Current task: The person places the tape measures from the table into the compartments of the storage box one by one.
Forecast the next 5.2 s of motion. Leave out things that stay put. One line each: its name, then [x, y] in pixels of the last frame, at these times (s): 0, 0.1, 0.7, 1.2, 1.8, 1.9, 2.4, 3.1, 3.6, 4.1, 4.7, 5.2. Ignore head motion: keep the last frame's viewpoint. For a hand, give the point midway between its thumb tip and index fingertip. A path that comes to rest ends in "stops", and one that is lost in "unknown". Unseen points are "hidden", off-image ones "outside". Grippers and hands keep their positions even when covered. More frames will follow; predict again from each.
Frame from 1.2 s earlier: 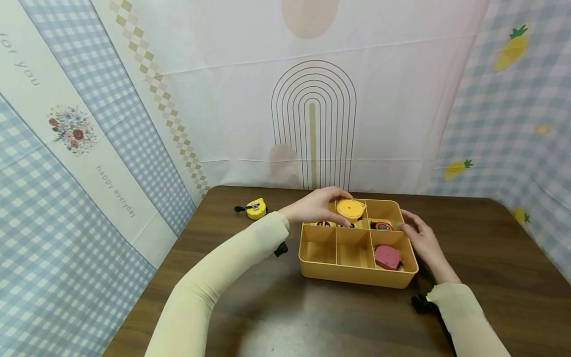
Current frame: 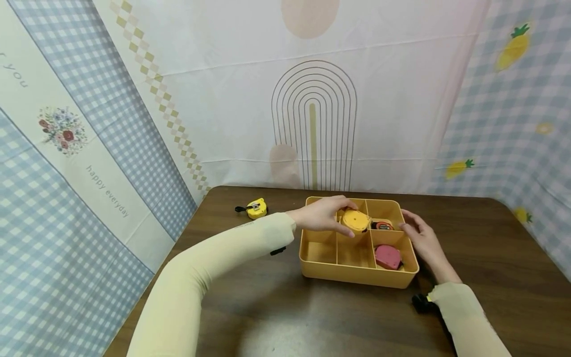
orange-yellow tape measure: [355, 220] [353, 226] [353, 236] [354, 241] [354, 243] [357, 237] [358, 238] [351, 257] stops
left hand: [358, 223] [357, 227] [356, 238] [356, 242] [356, 243] [359, 238] [360, 239] [359, 238] [358, 237] [351, 228] [332, 207] [317, 197]

